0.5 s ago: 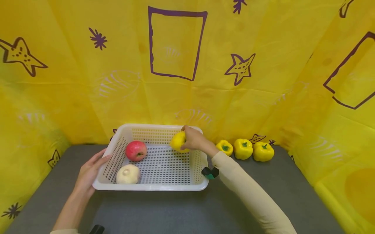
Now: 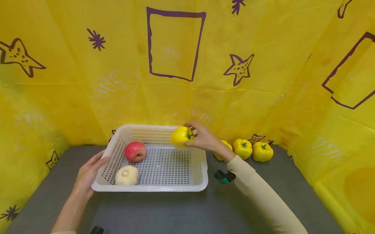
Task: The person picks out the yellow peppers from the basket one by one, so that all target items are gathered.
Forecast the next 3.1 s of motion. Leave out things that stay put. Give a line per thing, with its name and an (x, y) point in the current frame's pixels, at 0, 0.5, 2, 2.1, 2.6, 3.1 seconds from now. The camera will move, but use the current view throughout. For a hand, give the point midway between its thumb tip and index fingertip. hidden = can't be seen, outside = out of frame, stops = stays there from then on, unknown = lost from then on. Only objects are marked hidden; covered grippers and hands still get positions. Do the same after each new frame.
yellow bell pepper: (182, 137) (195, 137) (249, 134) (255, 133) (279, 136) (284, 151)
right hand: (181, 134) (193, 136) (251, 132) (257, 132) (281, 135) (283, 148)

